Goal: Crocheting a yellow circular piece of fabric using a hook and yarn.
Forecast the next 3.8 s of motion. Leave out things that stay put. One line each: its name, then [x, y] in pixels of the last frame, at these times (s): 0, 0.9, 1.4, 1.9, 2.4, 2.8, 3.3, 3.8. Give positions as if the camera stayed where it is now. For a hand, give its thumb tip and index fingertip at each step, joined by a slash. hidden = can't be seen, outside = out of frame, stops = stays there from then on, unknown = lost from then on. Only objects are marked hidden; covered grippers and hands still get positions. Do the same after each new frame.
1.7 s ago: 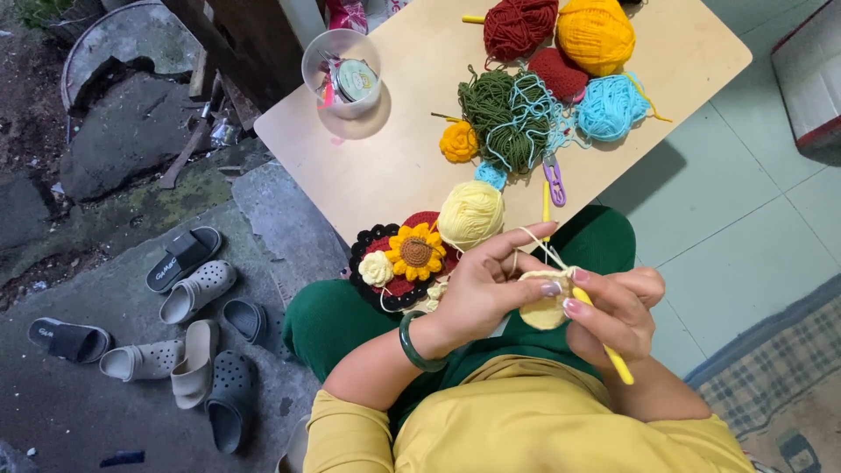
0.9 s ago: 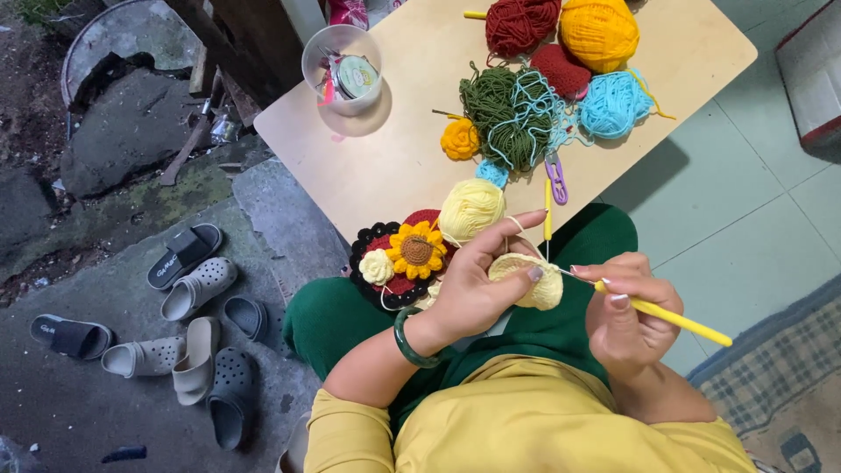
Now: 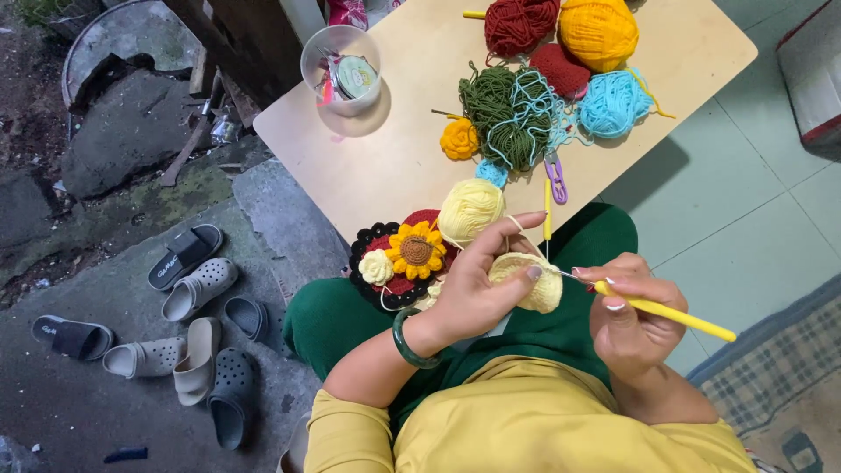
yellow-handled crochet hook: [647, 306] [591, 322] [624, 303] [628, 279] [638, 286] [650, 284] [630, 323] [609, 327]
pale yellow crocheted circle: [530, 281] [545, 290] [526, 280] [525, 285] [530, 285] [528, 287] [526, 276] [538, 271]
left hand: [536, 267]/[539, 208] [564, 286]/[552, 222] [547, 282]/[523, 201] [546, 293]/[545, 216] [540, 279]/[542, 218] [538, 277]/[541, 222] [535, 270]/[534, 216] [545, 271]/[533, 214]
right hand: [614, 294]/[606, 288] [572, 304]/[565, 310] [605, 298]/[600, 297] [618, 283]/[607, 281] [627, 284]/[613, 287] [629, 283]/[620, 282] [594, 302]/[584, 305] [586, 307]/[580, 305]

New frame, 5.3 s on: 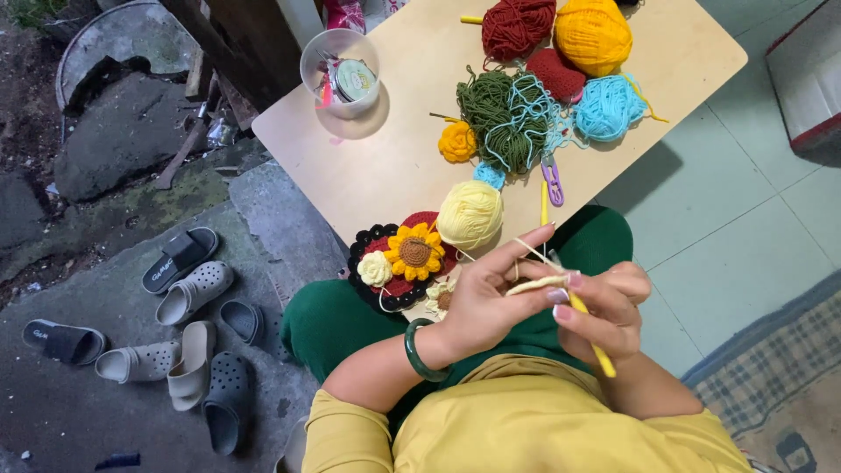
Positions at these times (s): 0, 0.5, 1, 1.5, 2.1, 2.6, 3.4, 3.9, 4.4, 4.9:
yellow-handled crochet hook: [585, 318] [627, 298] [614, 267] [631, 290] [624, 287] [641, 280] [644, 306] [616, 331] [631, 314] [637, 274]
pale yellow crocheted circle: [541, 285] [520, 287] [517, 285] [516, 286] [539, 294] [526, 289] [528, 278] [538, 270] [542, 297] [537, 279]
left hand: [564, 298]/[551, 228] [543, 299]/[538, 227] [541, 292]/[548, 228] [536, 291]/[549, 235] [552, 286]/[551, 234] [536, 278]/[542, 238] [535, 268]/[545, 241] [541, 270]/[538, 232] [548, 287]/[545, 223] [541, 268]/[536, 208]
right hand: [562, 309]/[552, 320] [611, 305]/[598, 304] [610, 270]/[600, 268] [618, 292]/[605, 294] [607, 287]/[593, 289] [623, 279]/[613, 283] [578, 288]/[585, 285] [579, 288]/[578, 291] [586, 297]/[587, 299] [616, 277]/[609, 272]

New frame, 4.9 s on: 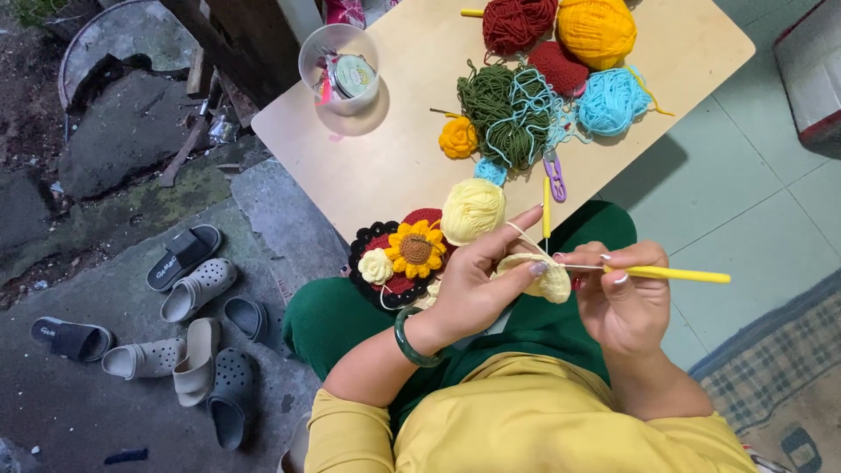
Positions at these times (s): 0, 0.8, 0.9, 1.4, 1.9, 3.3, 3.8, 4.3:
yellow-handled crochet hook: [639, 271] [627, 303] [631, 300] [629, 310] [642, 299] [647, 282] [642, 294] [608, 328]
left hand: [542, 265]/[536, 204] [551, 288]/[545, 223] [547, 287]/[544, 223] [543, 284]/[545, 229] [544, 280]/[546, 229] [539, 278]/[547, 242] [533, 272]/[543, 239] [543, 271]/[546, 240]
right hand: [617, 274]/[610, 268] [586, 295]/[590, 297] [594, 294]/[594, 294] [589, 301]/[590, 300] [601, 290]/[600, 288] [609, 283]/[606, 285] [587, 283]/[585, 285] [569, 289]/[570, 293]

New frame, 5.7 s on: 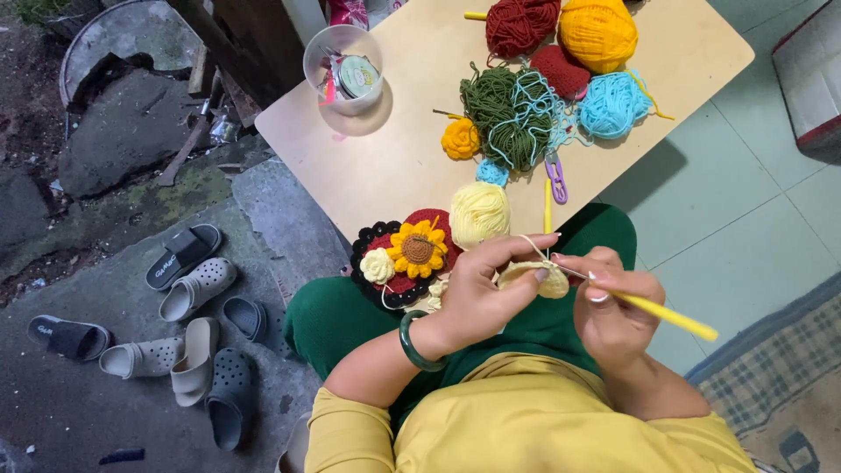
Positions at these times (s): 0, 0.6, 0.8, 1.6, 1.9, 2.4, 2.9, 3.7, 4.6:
yellow-handled crochet hook: [633, 300] [628, 302] [636, 296] [646, 286] [656, 288] [638, 309] [608, 330] [622, 316] [643, 302]
pale yellow crocheted circle: [537, 277] [532, 278] [527, 280] [534, 284] [532, 280] [528, 272] [545, 297] [544, 278] [529, 282]
left hand: [548, 270]/[553, 236] [551, 277]/[546, 229] [550, 280]/[551, 236] [548, 279]/[553, 247] [543, 279]/[550, 253] [537, 270]/[546, 249] [566, 293]/[569, 249] [551, 276]/[555, 245] [550, 280]/[553, 248]
right hand: [595, 290]/[590, 287] [589, 288]/[587, 292] [602, 291]/[598, 293] [613, 281]/[605, 284] [612, 286]/[607, 286] [581, 287]/[578, 286] [576, 301]/[570, 304] [587, 300]/[581, 294] [605, 298]/[600, 300]

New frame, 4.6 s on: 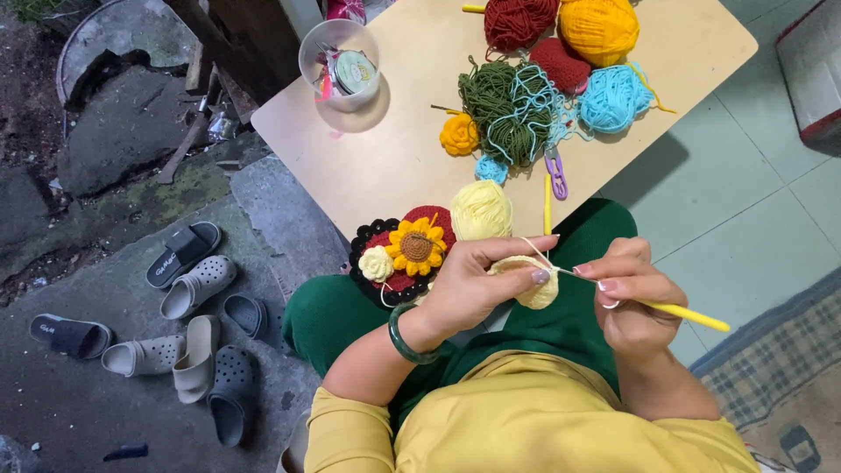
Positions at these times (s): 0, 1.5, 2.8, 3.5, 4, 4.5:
yellow-handled crochet hook: [643, 300] [653, 280] [649, 275] [611, 311] [614, 311] [649, 266]
pale yellow crocheted circle: [527, 280] [525, 283] [528, 274] [531, 258] [544, 282] [534, 269]
left hand: [549, 278]/[552, 245] [544, 273]/[556, 267] [538, 267]/[546, 250] [543, 255]/[543, 232] [562, 277]/[562, 236] [547, 262]/[552, 238]
right hand: [605, 295]/[599, 298] [616, 280]/[612, 276] [603, 271]/[597, 276] [576, 272]/[569, 273] [588, 291]/[575, 289] [623, 260]/[610, 263]

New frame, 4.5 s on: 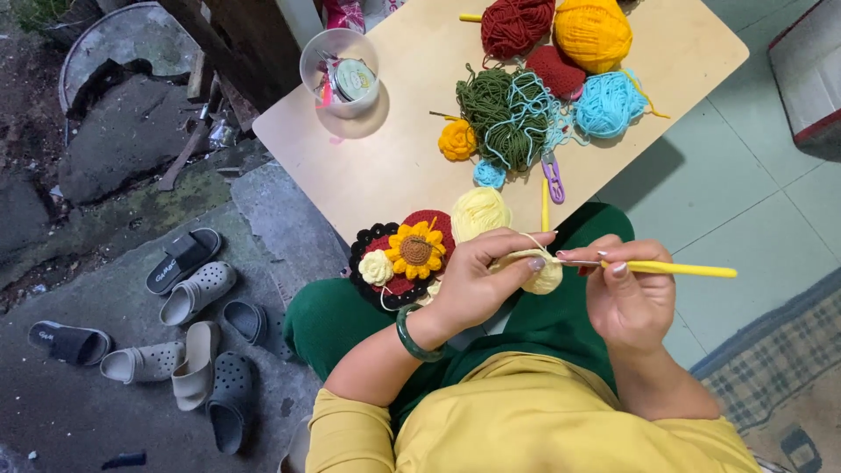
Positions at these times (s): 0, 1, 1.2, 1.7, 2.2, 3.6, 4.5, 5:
yellow-handled crochet hook: [644, 267] [604, 185] [591, 182] [611, 200] [601, 204] [602, 232] [606, 267] [621, 271]
pale yellow crocheted circle: [531, 271] [539, 217] [522, 204] [543, 217] [525, 217] [528, 246] [516, 276] [510, 286]
pale yellow yarn ball: [481, 218] [416, 174] [433, 183] stops
left hand: [543, 263]/[548, 240] [475, 188]/[464, 194] [527, 229]/[499, 170] [515, 215]/[529, 225] [526, 241]/[505, 162] [500, 225]/[530, 196] [533, 260]/[520, 202] [534, 275]/[532, 218]
right hand: [618, 262]/[606, 264] [591, 178]/[578, 175] [582, 173]/[569, 172] [593, 188]/[589, 186] [576, 189]/[574, 186] [576, 224]/[568, 219] [577, 264]/[575, 260] [596, 275]/[591, 270]

